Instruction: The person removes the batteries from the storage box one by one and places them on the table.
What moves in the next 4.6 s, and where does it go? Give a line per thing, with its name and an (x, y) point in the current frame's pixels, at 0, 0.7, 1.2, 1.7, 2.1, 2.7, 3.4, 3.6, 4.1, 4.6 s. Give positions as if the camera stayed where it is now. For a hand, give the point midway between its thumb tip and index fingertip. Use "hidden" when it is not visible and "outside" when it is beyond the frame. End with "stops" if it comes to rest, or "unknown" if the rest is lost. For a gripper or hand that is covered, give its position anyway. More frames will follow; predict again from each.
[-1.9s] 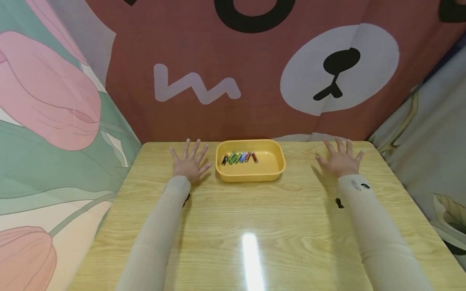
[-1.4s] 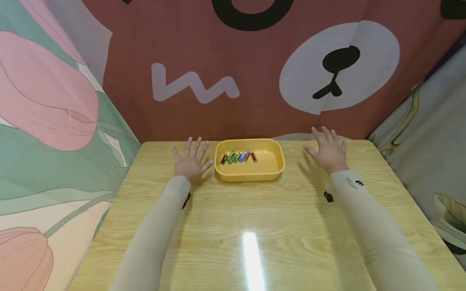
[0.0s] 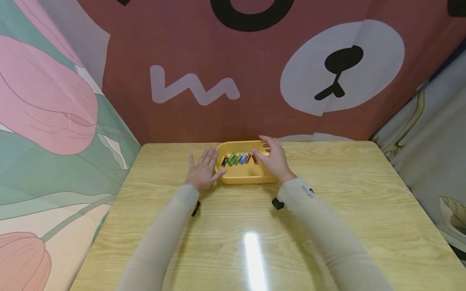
right hand: (257, 143) (240, 150) (233, 151) (230, 156) (228, 157) (226, 160) (225, 162) (225, 162) (228, 158) (230, 157)

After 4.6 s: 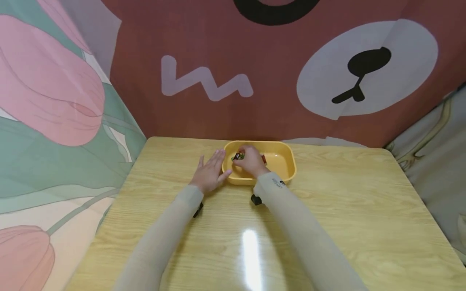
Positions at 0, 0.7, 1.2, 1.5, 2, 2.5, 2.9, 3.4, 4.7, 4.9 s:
black and orange battery: (237, 156) (242, 157) (246, 157) (248, 159) (249, 161) (246, 168) (243, 175) (239, 182) (230, 196) (228, 198)
right hand: (238, 156) (242, 157) (248, 156) (249, 158) (251, 161) (247, 167) (245, 173) (239, 182) (231, 197) (229, 198)

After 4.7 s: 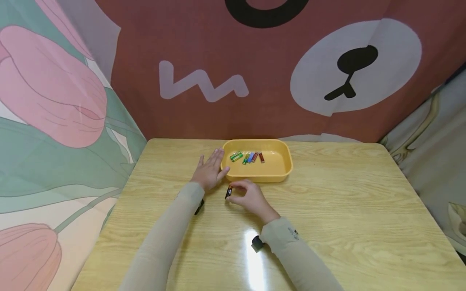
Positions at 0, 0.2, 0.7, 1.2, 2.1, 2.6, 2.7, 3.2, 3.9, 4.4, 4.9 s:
right hand: (229, 193) (228, 194) (226, 196) (226, 197) (228, 198) (227, 198) (227, 198) (228, 197) (239, 185) (247, 174) (251, 158)

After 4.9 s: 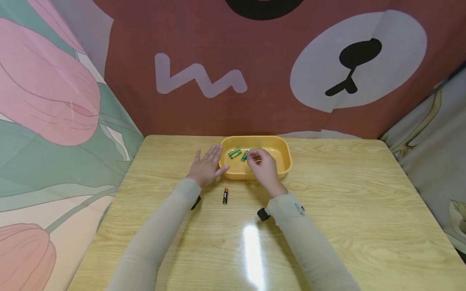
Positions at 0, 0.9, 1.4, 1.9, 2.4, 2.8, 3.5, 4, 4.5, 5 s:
right hand: (250, 156) (241, 146) (239, 147) (237, 150) (235, 155) (234, 158) (234, 157) (232, 157) stops

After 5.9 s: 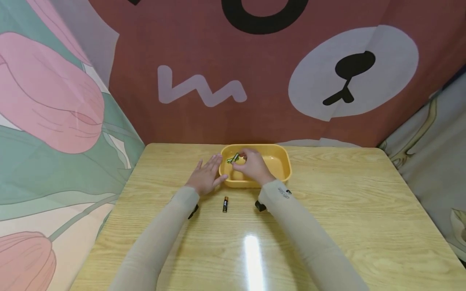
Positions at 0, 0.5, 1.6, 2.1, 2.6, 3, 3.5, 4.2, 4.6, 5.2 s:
green battery: (235, 158) (239, 159) (239, 167) (240, 174) (241, 182) (239, 190) (234, 197) (234, 201) stops
right hand: (236, 161) (241, 161) (242, 169) (243, 177) (245, 185) (242, 191) (238, 198) (236, 201) (234, 204) (234, 204)

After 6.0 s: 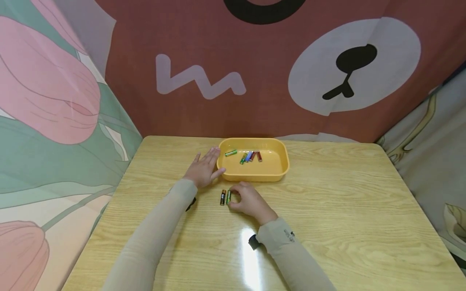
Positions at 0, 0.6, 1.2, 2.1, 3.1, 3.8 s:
right hand: (232, 198) (231, 198) (232, 197) (240, 183) (243, 156) (239, 150)

